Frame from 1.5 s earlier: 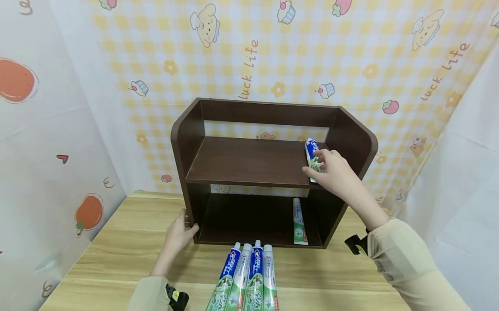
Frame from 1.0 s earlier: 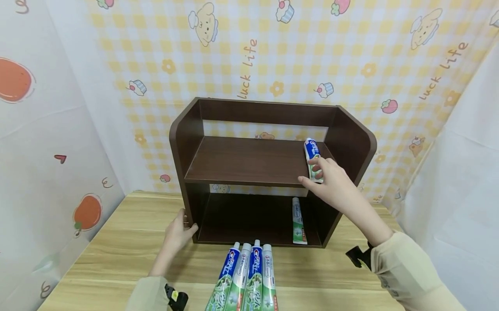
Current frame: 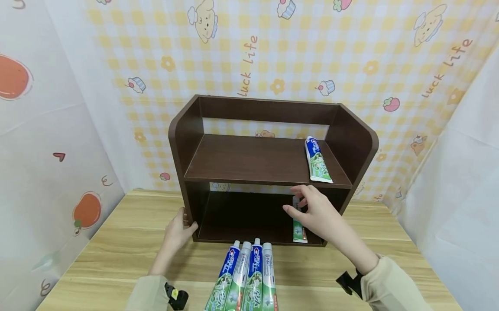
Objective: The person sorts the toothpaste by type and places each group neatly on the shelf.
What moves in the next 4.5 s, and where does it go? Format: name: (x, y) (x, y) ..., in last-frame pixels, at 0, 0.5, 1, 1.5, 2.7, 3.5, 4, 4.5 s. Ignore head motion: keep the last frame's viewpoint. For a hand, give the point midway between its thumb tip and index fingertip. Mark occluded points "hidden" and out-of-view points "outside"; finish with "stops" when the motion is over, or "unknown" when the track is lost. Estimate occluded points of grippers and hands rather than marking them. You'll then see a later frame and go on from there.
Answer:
right hand: (285, 201) (283, 211) (279, 225) (273, 242) (265, 267) (264, 273) (266, 270) (266, 261)

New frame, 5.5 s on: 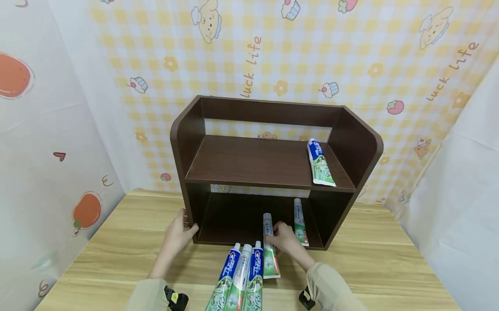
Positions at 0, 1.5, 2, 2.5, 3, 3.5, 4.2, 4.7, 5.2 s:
silver and green toothpaste tube: (270, 245) (270, 224) (269, 221) stops
right hand: (266, 237) (269, 219) (267, 216) (265, 215) (263, 215) (266, 218) (267, 229) (264, 242) (259, 258)

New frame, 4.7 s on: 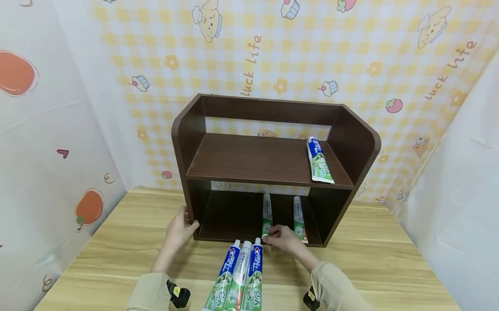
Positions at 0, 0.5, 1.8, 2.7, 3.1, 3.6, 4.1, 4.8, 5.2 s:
blue and green toothpaste tube: (255, 276) (255, 276) (254, 276) (256, 276) (258, 274) (260, 271) (263, 267) (266, 261) (269, 255)
right hand: (264, 239) (259, 255) (251, 269) (253, 270) (254, 267) (255, 262) (258, 255) (261, 245) (264, 239)

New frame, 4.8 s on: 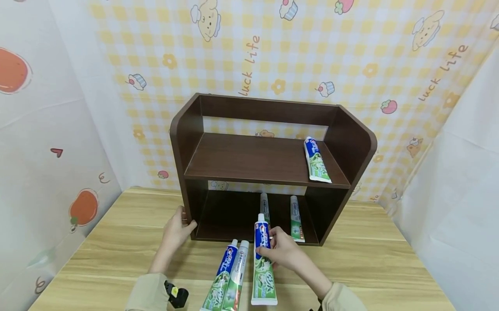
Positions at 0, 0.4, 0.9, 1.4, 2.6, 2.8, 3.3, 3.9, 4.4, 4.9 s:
blue and green toothpaste tube: (264, 260) (267, 254) (267, 247) (269, 244) (273, 238) (272, 235) (274, 226) (277, 211) (277, 186) (275, 173)
left hand: (186, 217) (187, 217) (188, 217) (186, 227) (189, 220) stops
right hand: (259, 245) (262, 239) (263, 232) (264, 229) (269, 221) (269, 218) (270, 209) (275, 195) (276, 172) (274, 159)

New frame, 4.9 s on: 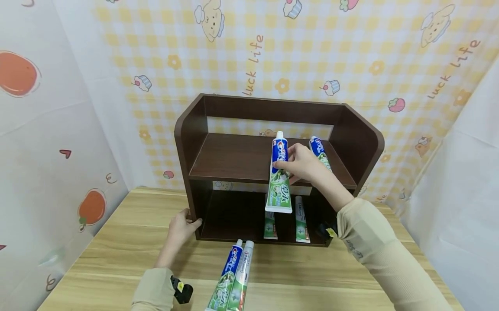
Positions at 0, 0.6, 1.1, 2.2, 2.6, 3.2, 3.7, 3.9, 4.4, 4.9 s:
blue and green toothpaste tube: (279, 173) (277, 158) (273, 155) stops
right hand: (278, 159) (275, 146) (271, 148) (270, 148) (261, 164) (254, 187) (248, 208) (247, 215) (245, 225) (244, 237)

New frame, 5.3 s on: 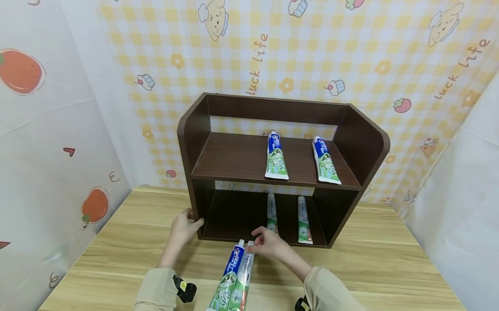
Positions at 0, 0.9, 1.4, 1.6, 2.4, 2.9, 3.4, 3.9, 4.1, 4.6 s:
silver and green toothpaste tube: (244, 276) (244, 277) (243, 276) (244, 276) (246, 259) (242, 243) (239, 228) (239, 220) (237, 218) (237, 216)
right hand: (246, 245) (246, 260) (239, 264) (240, 264) (245, 242) (242, 227) (240, 215) (237, 211) stops

